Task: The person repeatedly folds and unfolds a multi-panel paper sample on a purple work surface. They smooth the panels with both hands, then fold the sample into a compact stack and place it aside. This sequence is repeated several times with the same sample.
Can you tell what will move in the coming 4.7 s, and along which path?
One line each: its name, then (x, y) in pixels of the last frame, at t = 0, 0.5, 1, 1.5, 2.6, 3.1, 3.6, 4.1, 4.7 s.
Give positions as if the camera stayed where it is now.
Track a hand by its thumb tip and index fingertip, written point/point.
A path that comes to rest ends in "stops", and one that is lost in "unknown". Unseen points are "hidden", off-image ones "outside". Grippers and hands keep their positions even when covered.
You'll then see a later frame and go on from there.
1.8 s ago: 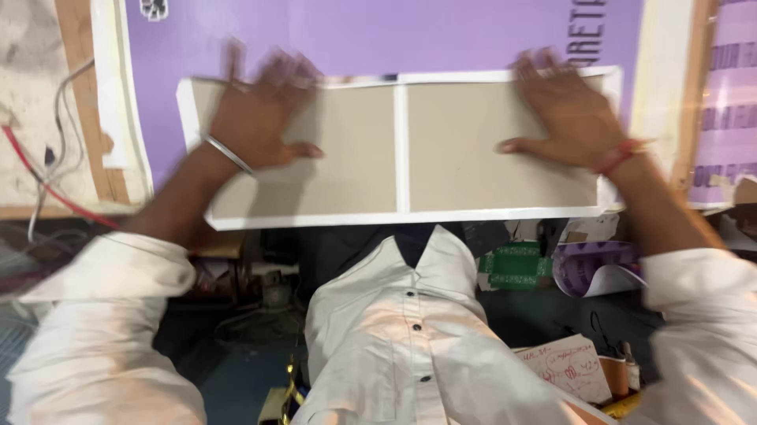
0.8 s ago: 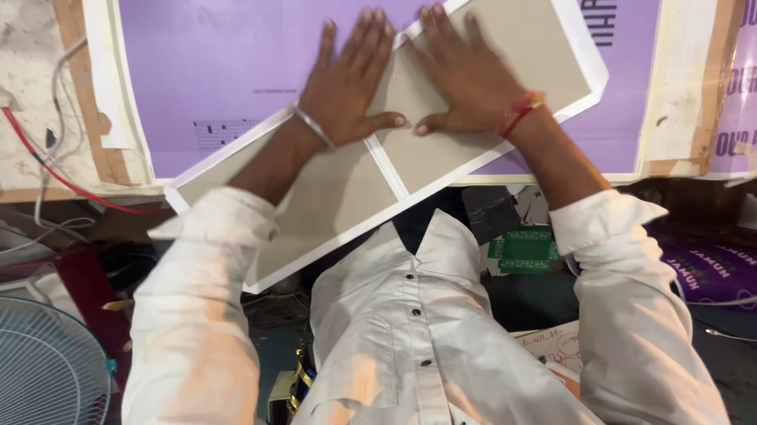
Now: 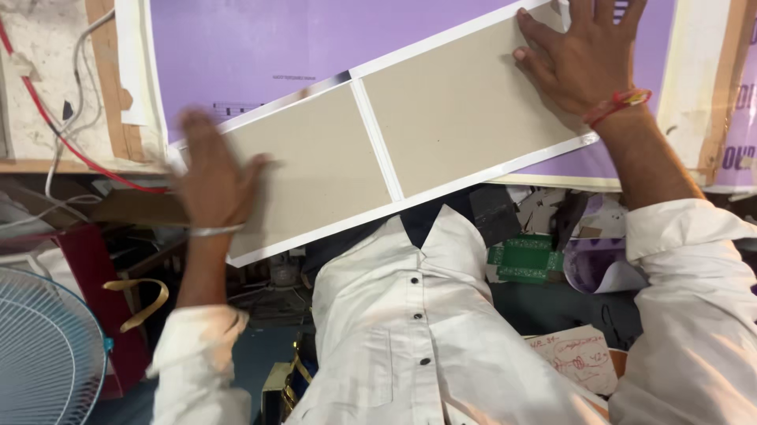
two-panel cardboard cover with white edges: (376, 139) (373, 145) (421, 23) (414, 125) (429, 113) (431, 97) (431, 112) (441, 116) (437, 109)
left hand: (269, 154)/(207, 115) (355, 212)/(343, 210) (389, 176)/(334, 139) (305, 115)/(288, 80) (303, 110)/(270, 28) (297, 83)/(268, 12) (392, 100)/(382, 35) (459, 124)/(444, 35) (456, 123)/(433, 31)
right hand: (514, 62)/(531, 16) (389, 118)/(379, 59) (590, 50)/(602, 30) (439, 196)/(429, 167) (546, 100)/(561, 39) (544, 90)/(574, 15) (459, 112)/(468, 45) (446, 66)/(465, 2) (581, 68)/(620, 25)

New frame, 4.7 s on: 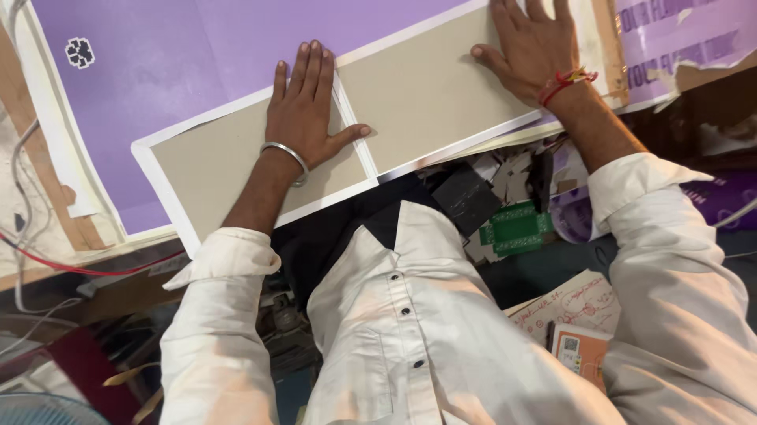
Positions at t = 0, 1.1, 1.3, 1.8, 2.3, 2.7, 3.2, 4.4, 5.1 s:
two-panel cardboard cover with white edges: (352, 120) (326, 119) (320, 130) (329, 175) (355, 253) (364, 252) (367, 245) (367, 264) (363, 274)
left hand: (372, 129)/(325, 50) (266, 230)/(269, 246) (232, 244)/(243, 243) (221, 268)/(202, 251) (262, 124)/(237, 99) (268, 97)/(250, 71) (267, 100)/(251, 73) (293, 121)/(277, 92) (318, 150)/(272, 86)
right hand: (472, 46)/outside (320, 102)/(316, 33) (314, 119)/(297, 53) (345, 259)/(315, 252) (437, 243)/(417, 219) (385, 95)/(399, 49) (382, 91)/(398, 43) (372, 100)/(377, 74) (387, 123)/(377, 90)

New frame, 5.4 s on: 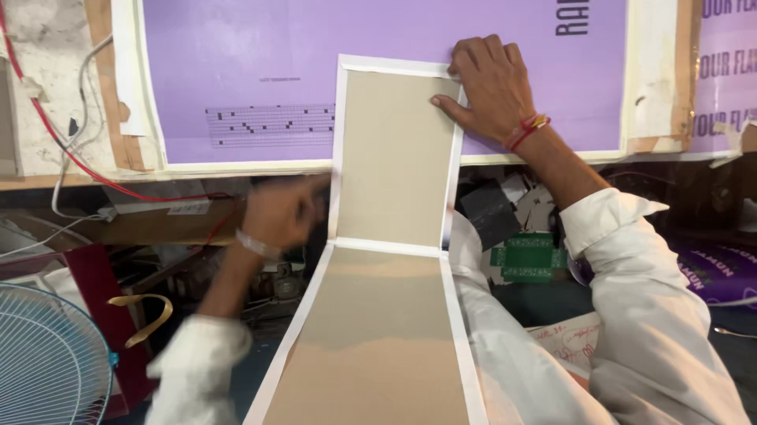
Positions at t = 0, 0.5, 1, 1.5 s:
two-panel cardboard cover with white edges: (388, 248) (397, 120) (539, 93) (443, 59)
left hand: (314, 206)/(328, 171) (282, 129)/(288, 118) (430, 159)/(438, 123) (387, 102)/(411, 33)
right hand: (437, 104)/(453, 71) (492, 101)/(492, 90) (537, 165)/(545, 140) (479, 214)/(495, 193)

